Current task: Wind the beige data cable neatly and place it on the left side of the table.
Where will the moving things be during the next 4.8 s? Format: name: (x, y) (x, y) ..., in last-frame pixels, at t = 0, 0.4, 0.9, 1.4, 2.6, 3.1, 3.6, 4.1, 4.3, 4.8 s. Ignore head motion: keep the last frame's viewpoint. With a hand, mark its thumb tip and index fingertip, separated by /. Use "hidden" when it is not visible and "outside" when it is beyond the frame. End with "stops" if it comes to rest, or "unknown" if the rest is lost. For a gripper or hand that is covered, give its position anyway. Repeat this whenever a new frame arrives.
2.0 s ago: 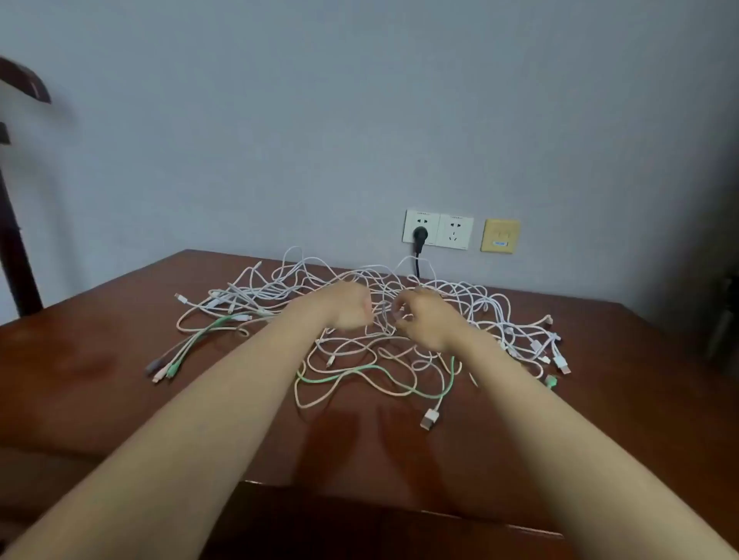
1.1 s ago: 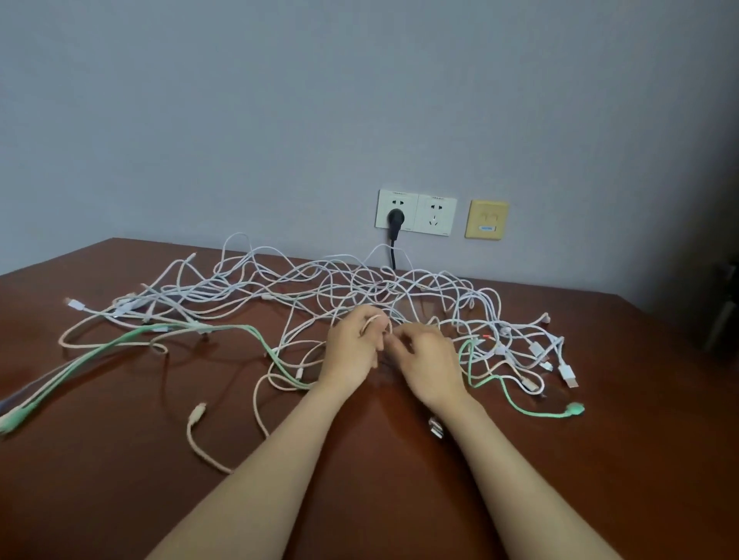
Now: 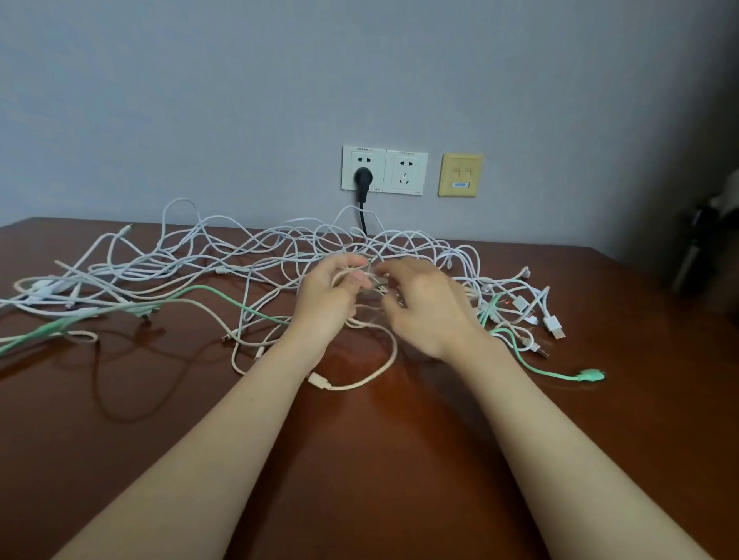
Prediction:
beige data cable: (367, 306) (389, 301) (402, 285) (354, 282) (351, 295) (363, 298) (381, 297) (379, 301) (373, 301) (398, 308)
left hand: (355, 271)/(369, 261) (380, 282)/(395, 287) (388, 253)/(403, 278) (311, 220)/(345, 218) (308, 224)/(330, 212) (358, 262)/(378, 255) (383, 276)/(403, 283) (378, 275)/(394, 301) (372, 274)/(381, 298) (392, 282)/(412, 305)
right hand: (383, 286)/(372, 263) (414, 248)/(417, 277) (462, 251)/(440, 237) (372, 297)/(372, 314) (375, 278)/(386, 296) (357, 300)/(360, 301) (387, 262)/(391, 285) (380, 265)/(380, 277) (373, 263)/(374, 279) (405, 253)/(405, 256)

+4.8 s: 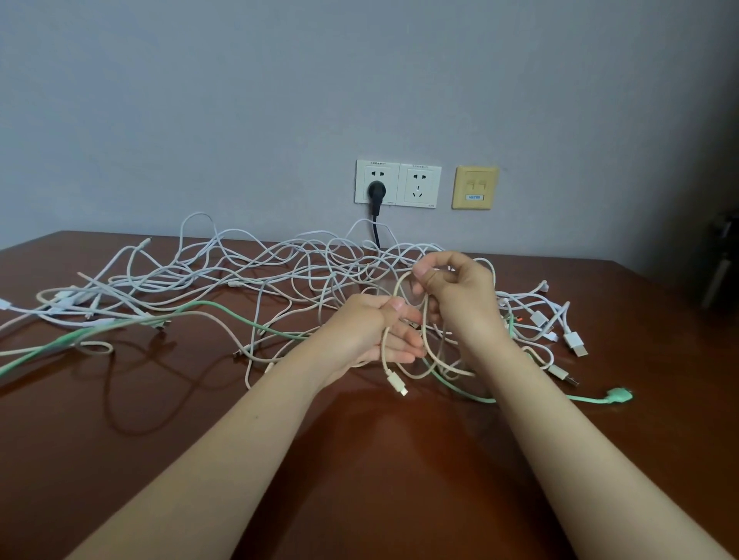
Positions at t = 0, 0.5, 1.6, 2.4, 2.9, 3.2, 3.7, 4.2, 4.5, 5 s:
beige data cable: (410, 323) (411, 328) (369, 320) (399, 330) (372, 321) (371, 306) (379, 302) (382, 303) (388, 299) (377, 292)
left hand: (404, 296)/(425, 320) (415, 308)/(428, 329) (330, 294)/(348, 284) (398, 302)/(404, 316) (357, 295)/(371, 294) (358, 281)/(368, 283) (383, 272)/(397, 285) (385, 272)/(395, 293) (396, 270)/(414, 271) (373, 267)/(385, 273)
right hand: (418, 267)/(417, 270) (415, 270)/(416, 273) (391, 285)/(410, 309) (407, 270)/(405, 275) (397, 278)/(401, 304) (406, 270)/(389, 275) (404, 268)/(404, 280) (414, 280)/(407, 281) (401, 285)/(395, 292) (386, 284)/(382, 302)

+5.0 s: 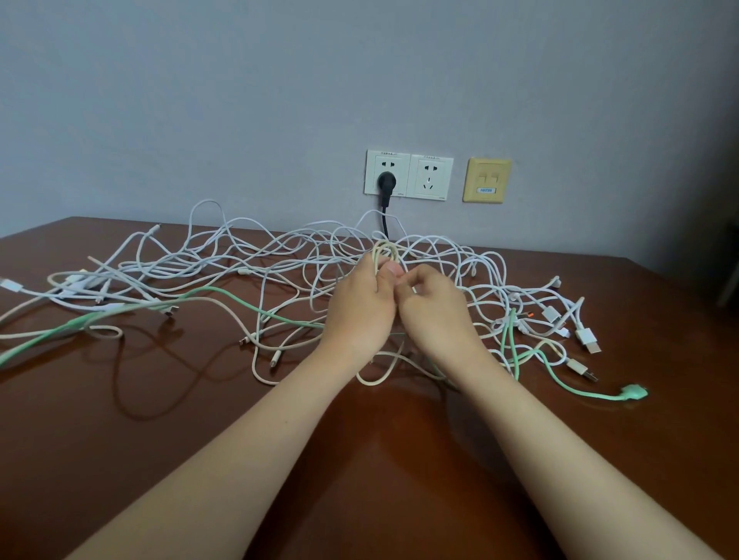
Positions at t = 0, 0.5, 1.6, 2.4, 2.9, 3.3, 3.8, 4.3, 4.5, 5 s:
beige data cable: (387, 283) (364, 293) (349, 300) (347, 294) (353, 314) (377, 307) (373, 292) (390, 296) (367, 284) (378, 279)
left hand: (384, 257)/(396, 264) (361, 258)/(363, 269) (335, 262)/(340, 254) (349, 253)/(362, 260) (346, 221)/(376, 267) (420, 269)/(403, 299) (391, 255)/(390, 278) (405, 259)/(420, 286) (366, 241)/(385, 257) (387, 246)/(404, 261)
right hand: (396, 275)/(392, 293) (383, 295)/(373, 288) (384, 293)/(387, 307) (367, 329)/(358, 336) (344, 317)/(342, 314) (389, 304)/(399, 277) (397, 280)/(407, 314) (422, 246)/(420, 264) (434, 254)/(425, 241) (396, 283)/(392, 317)

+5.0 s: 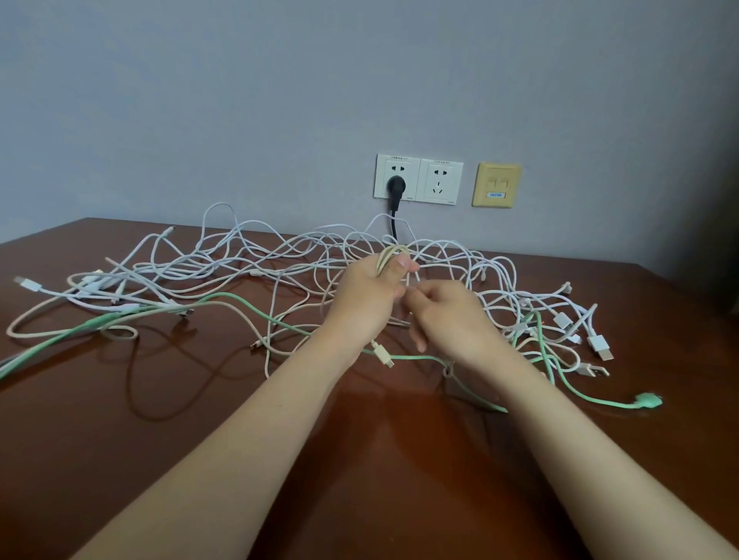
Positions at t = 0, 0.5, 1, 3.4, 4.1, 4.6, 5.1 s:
beige data cable: (390, 283) (392, 284) (367, 274) (387, 293) (396, 302) (388, 296) (361, 284)
left hand: (400, 251)/(417, 266) (406, 253)/(415, 270) (353, 237)/(371, 245) (385, 224)/(400, 271) (403, 260)/(419, 290) (388, 250)/(412, 270) (345, 220)/(381, 235)
right hand: (408, 288)/(404, 321) (407, 287)/(415, 321) (402, 288)/(399, 312) (407, 259)/(408, 256) (414, 261)/(408, 269) (404, 274)/(406, 285) (382, 294)/(394, 322)

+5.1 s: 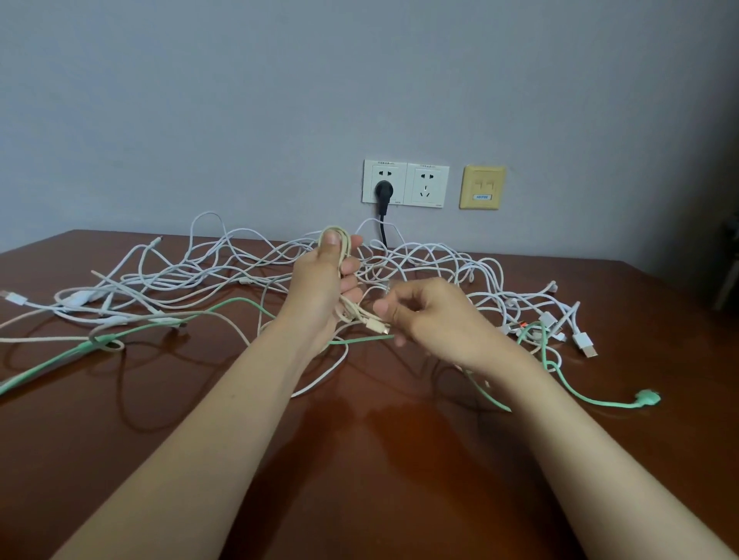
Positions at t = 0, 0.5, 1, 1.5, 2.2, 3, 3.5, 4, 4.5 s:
beige data cable: (346, 289) (365, 280) (362, 274) (382, 289) (390, 305) (345, 284) (366, 308) (379, 297) (354, 287)
left hand: (330, 226)/(365, 241) (365, 225)/(387, 233) (370, 228)/(382, 259) (402, 250)/(406, 280) (405, 249)/(415, 296) (345, 225)/(359, 264) (384, 228)/(386, 293) (419, 291)/(420, 307) (374, 255)/(378, 274)
right hand: (368, 298)/(380, 325) (355, 307)/(363, 330) (360, 292)/(368, 321) (385, 291)/(377, 264) (410, 248)/(402, 271) (365, 313)/(364, 317) (362, 303)/(393, 291) (428, 285)/(422, 268) (405, 283)/(388, 298)

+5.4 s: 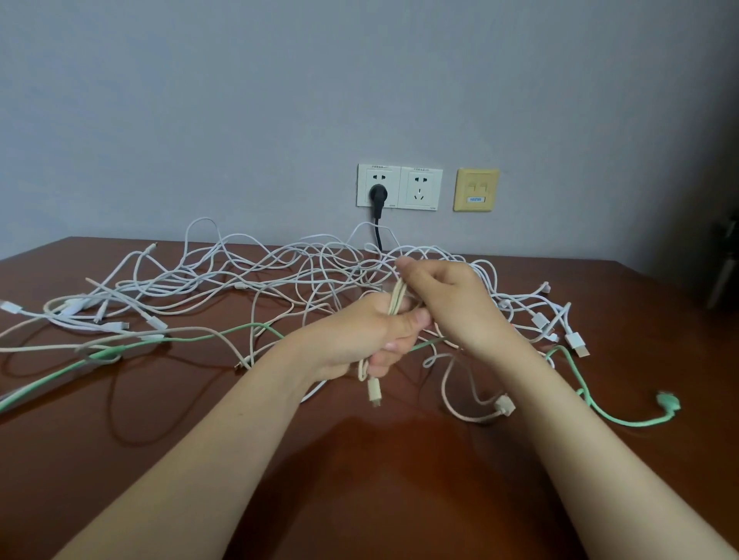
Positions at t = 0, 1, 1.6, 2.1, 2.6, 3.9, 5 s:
beige data cable: (388, 314) (357, 280) (358, 297) (380, 322) (410, 311) (403, 267) (388, 288)
left hand: (431, 311)/(416, 332) (355, 240)/(374, 272) (386, 248)/(377, 301) (430, 350)/(404, 347) (433, 311)/(426, 330) (394, 267)/(398, 291) (387, 271)/(386, 283)
right hand: (394, 252)/(415, 302) (376, 291)/(369, 319) (404, 264)/(409, 294) (386, 266)/(407, 305) (436, 251)/(454, 293) (414, 278)/(420, 302) (405, 263)/(398, 289)

